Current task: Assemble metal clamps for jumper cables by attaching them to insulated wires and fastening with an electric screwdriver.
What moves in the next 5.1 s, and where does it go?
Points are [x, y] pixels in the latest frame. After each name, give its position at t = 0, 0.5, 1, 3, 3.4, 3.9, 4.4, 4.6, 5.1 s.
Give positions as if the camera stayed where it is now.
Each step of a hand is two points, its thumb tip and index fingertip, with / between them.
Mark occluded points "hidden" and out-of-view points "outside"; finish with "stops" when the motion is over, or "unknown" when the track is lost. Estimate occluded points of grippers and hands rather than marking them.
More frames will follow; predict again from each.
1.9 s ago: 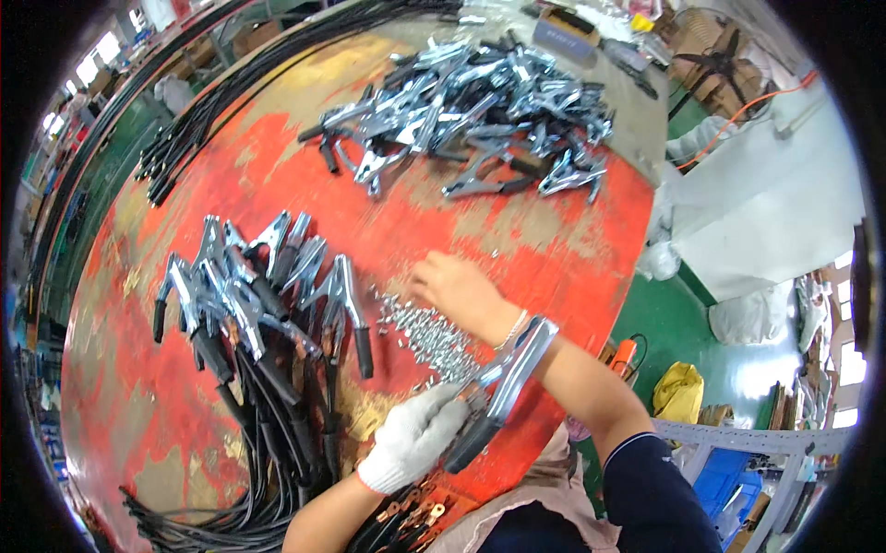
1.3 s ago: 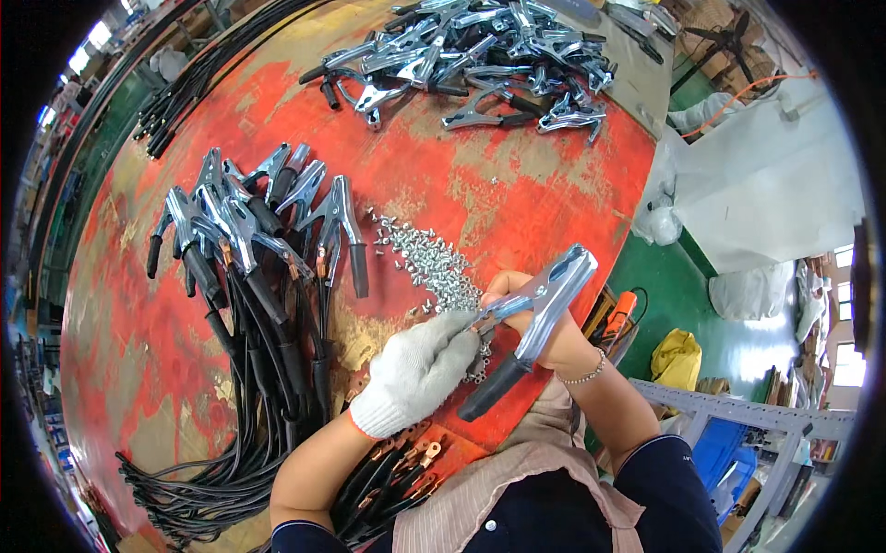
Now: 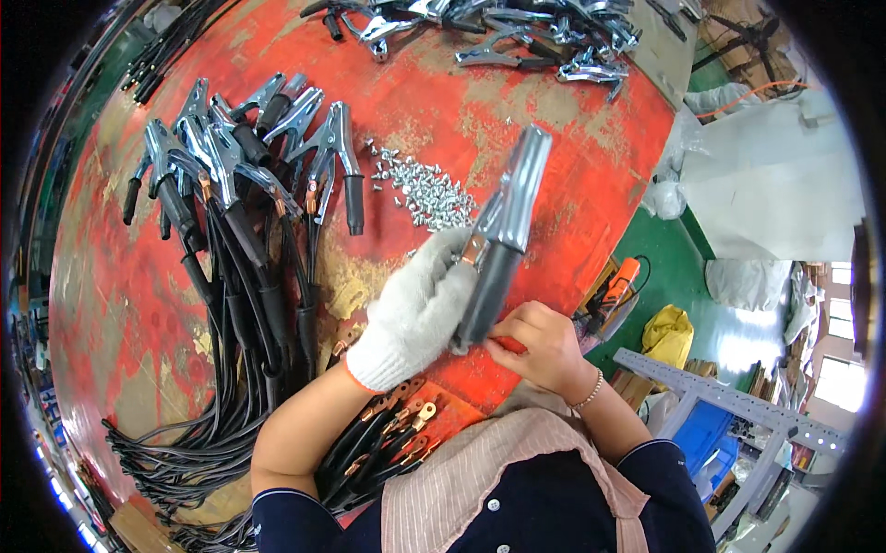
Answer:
metal clamp with black cable: [501, 228] [535, 232] [535, 231] [535, 233] [532, 232] [530, 231] [529, 228] [540, 236] [517, 192]
left hand: [465, 265]/[472, 242] [476, 281]/[479, 251] [477, 282]/[478, 248] [474, 284]/[476, 252] [473, 284]/[474, 252] [471, 282]/[473, 251] [468, 281]/[470, 246] [472, 282]/[476, 249] [339, 321]/[319, 261]
right hand: [494, 342]/[500, 333] [499, 268]/[510, 250] [489, 271]/[497, 249] [495, 267]/[499, 251] [491, 268]/[496, 251] [491, 267]/[496, 250] [494, 288]/[497, 254] [504, 284]/[506, 268] [548, 170]/[496, 157]

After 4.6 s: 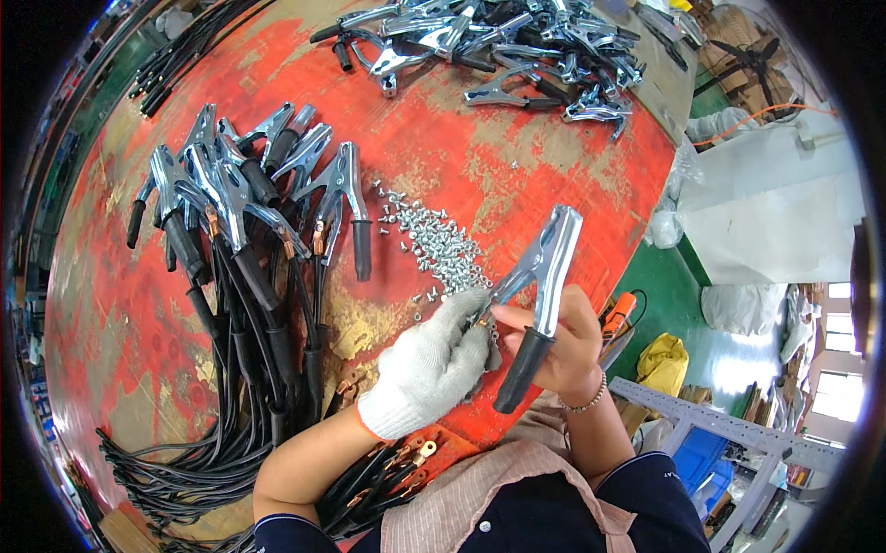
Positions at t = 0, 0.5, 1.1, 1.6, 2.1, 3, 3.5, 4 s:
metal clamp with black cable: [541, 286] [521, 248] [432, 192] [315, 280] [373, 334] stops
bundle of black cables with clamps: [252, 293] [252, 293] [298, 327] [267, 324] [216, 316] [202, 341] [238, 362] [248, 367]
left hand: [475, 332]/[479, 299] [346, 367]/[327, 306] [168, 446]/[153, 460] [114, 411]/[112, 422] [158, 270]/[166, 263] [171, 322]/[185, 310] [199, 323]/[195, 315] [193, 321]/[197, 281]
right hand: [506, 334]/[508, 319] [553, 225]/[502, 208] [462, 151]/[418, 151] [371, 256]/[353, 233] [503, 367]/[493, 333] [592, 327]/[597, 314] [584, 301]/[581, 292] [602, 301]/[600, 291]

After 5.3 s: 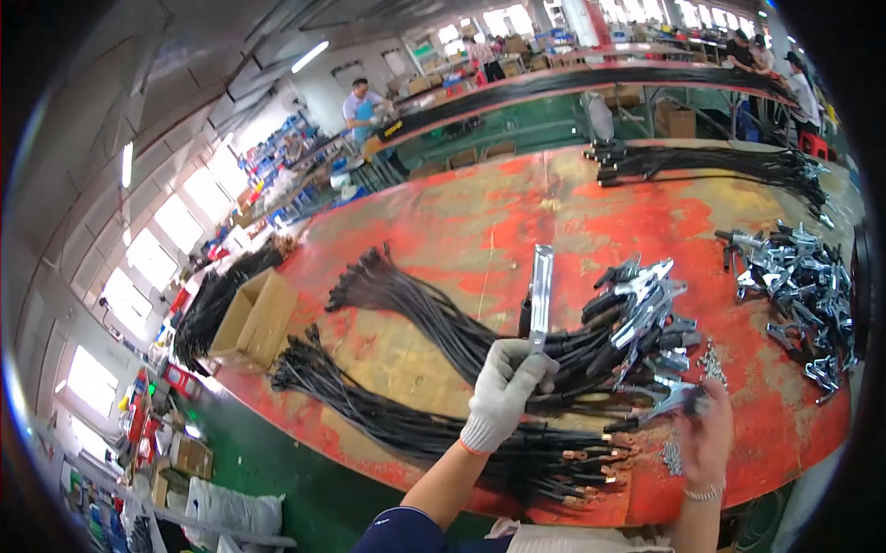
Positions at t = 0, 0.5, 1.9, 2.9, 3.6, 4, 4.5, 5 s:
orange electric screwdriver: hidden hidden outside [740, 352] [658, 341] [622, 320] [618, 299] [693, 336]
round black socket tool: [696, 402] [513, 355] hidden hidden hidden hidden hidden [671, 334]
metal clamp with black cable: [540, 304] [507, 330] [523, 292] [552, 319] [554, 304] [564, 299] [603, 292] [562, 204]
left hand: [537, 360]/[532, 356] [505, 383]/[501, 351] [540, 346]/[526, 315] [556, 357]/[552, 331] [552, 339]/[546, 314] [553, 332]/[547, 308] [548, 328]/[549, 283] [564, 260]/[558, 225]
right hand: [702, 404]/[700, 381] [518, 357]/[514, 347] outside [720, 386]/[759, 277] [610, 319]/[702, 269] [582, 317]/[659, 260] [590, 331]/[611, 314] [682, 341]/[681, 337]

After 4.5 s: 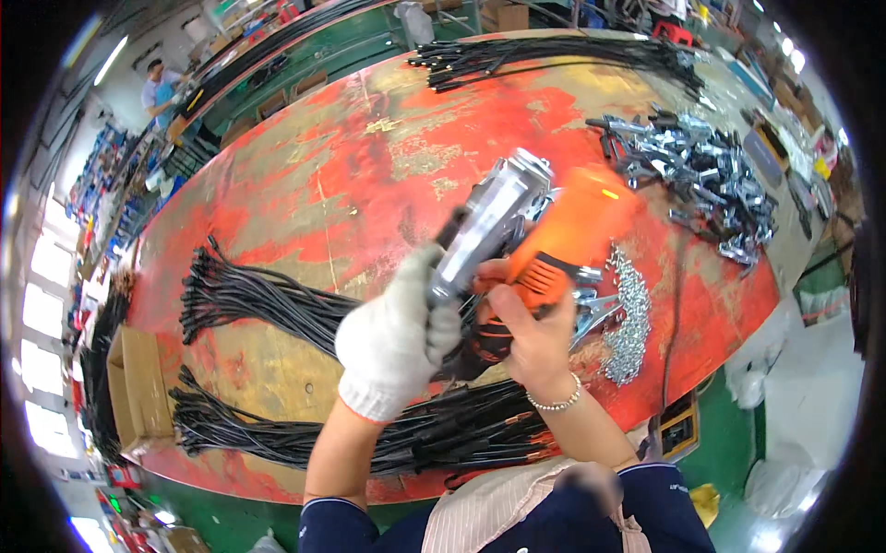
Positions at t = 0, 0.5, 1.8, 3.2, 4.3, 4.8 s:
orange electric screwdriver: [547, 270] [621, 270] [684, 297] [521, 270] [651, 349] [662, 338]
round black socket tool: hidden [586, 258] [660, 281] hidden hidden hidden
metal clamp with black cable: [487, 228] [402, 128] [411, 173] stops
metal clamp with black cable: hidden hidden [488, 203] [441, 274] [442, 259] [460, 269]
left hand: [436, 306]/[420, 250] [427, 204]/[406, 159] [473, 272]/[478, 238] [459, 346]/[450, 294] [466, 313]/[444, 272] [474, 320]/[451, 281]
right hand: [499, 300]/[518, 267] [603, 266]/[596, 258] [683, 292]/[669, 276] [466, 315]/[486, 254] [618, 372]/[754, 314] [603, 359]/[748, 296]

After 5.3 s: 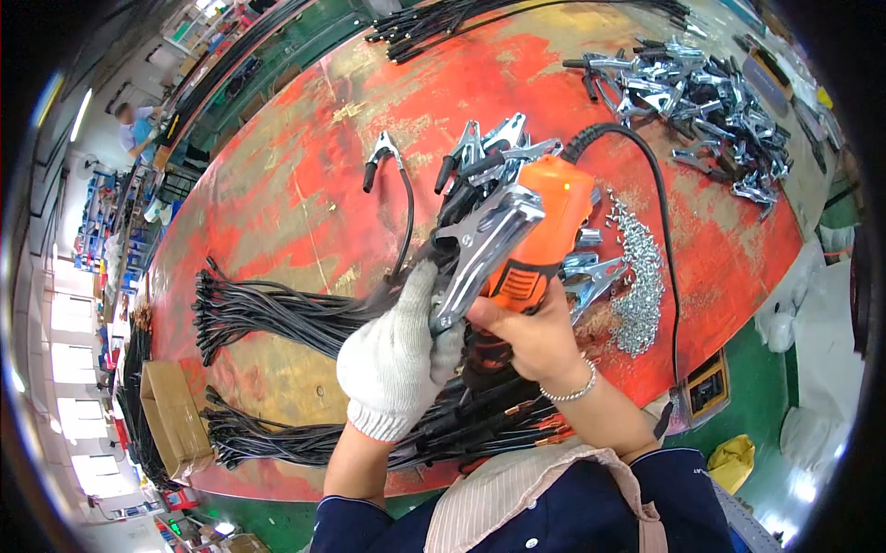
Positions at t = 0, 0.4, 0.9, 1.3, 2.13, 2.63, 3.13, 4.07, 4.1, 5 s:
orange electric screwdriver: [533, 256] [664, 244] [695, 252] [687, 255] [555, 266] [538, 272] [678, 381] [659, 417] [660, 417] [563, 255]
round black socket tool: hidden [624, 209] [659, 219] [648, 223] [459, 313] [460, 327] [460, 287] [461, 287] [462, 286] [554, 259]
metal clamp with black cable: [482, 256] [329, 104] [344, 155] stops
metal clamp with black cable: hidden [508, 232] [508, 232] [515, 245] [440, 256] [445, 266] [449, 243] [478, 243] [480, 242] [533, 265]
left hand: [448, 321]/[425, 264] [349, 141]/[326, 111] [483, 239]/[480, 225] [496, 275]/[491, 243] [453, 355]/[429, 290] [456, 360]/[447, 291] [462, 323]/[447, 269] [481, 311]/[468, 268] [483, 311]/[471, 268] [489, 330]/[469, 265]
right hand: [469, 308]/[488, 253] [639, 228]/[651, 206] [679, 241]/[685, 219] [667, 244]/[677, 222] [479, 318]/[511, 245] [466, 332]/[487, 245] [673, 431]/[799, 342] [604, 437]/[783, 442] [604, 440]/[786, 439] [512, 306]/[526, 252]

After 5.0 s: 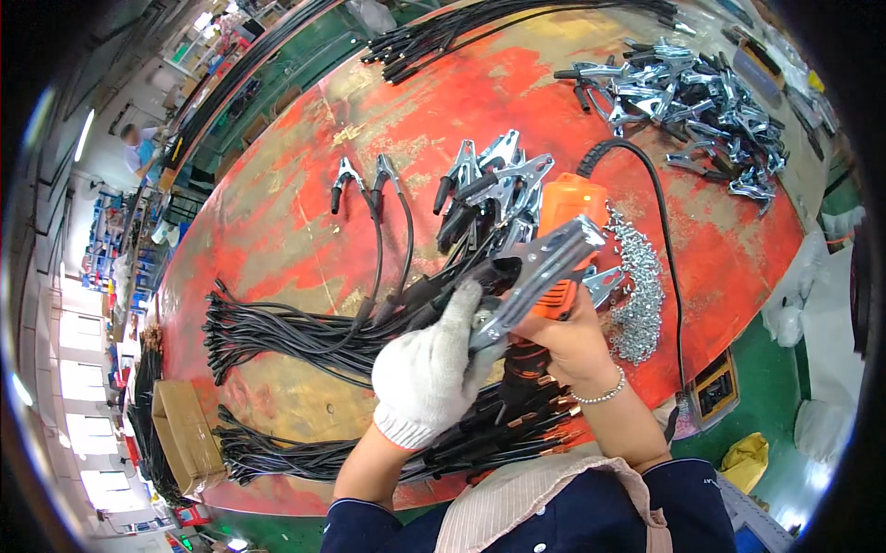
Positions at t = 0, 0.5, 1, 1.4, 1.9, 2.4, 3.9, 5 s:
orange electric screwdriver: [556, 270] [649, 260] [657, 268] [600, 270] [532, 278] [682, 387] [557, 276] [642, 255]
round black socket tool: [548, 274] [594, 258] [599, 266] [516, 298] [457, 331] [470, 297] hidden [592, 250]
metal clamp with black cable: [533, 279] [335, 182] stops
metal clamp with black cable: hidden [519, 179] [504, 174] [474, 248] [448, 280] [454, 260] [480, 249] [382, 169]
left hand: [488, 345]/[466, 284] [446, 227]/[446, 190] [480, 225]/[478, 202] [463, 321]/[459, 296] [455, 372]/[451, 306] [477, 334]/[461, 282] [439, 332]/[418, 286] [468, 260]/[473, 225]
right hand: [509, 321]/[522, 268] [607, 268]/[622, 240] [619, 274]/[631, 248] [533, 313]/[564, 241] [469, 338]/[484, 268] [694, 423]/[794, 345] [504, 326]/[534, 258] [612, 259]/[623, 235]

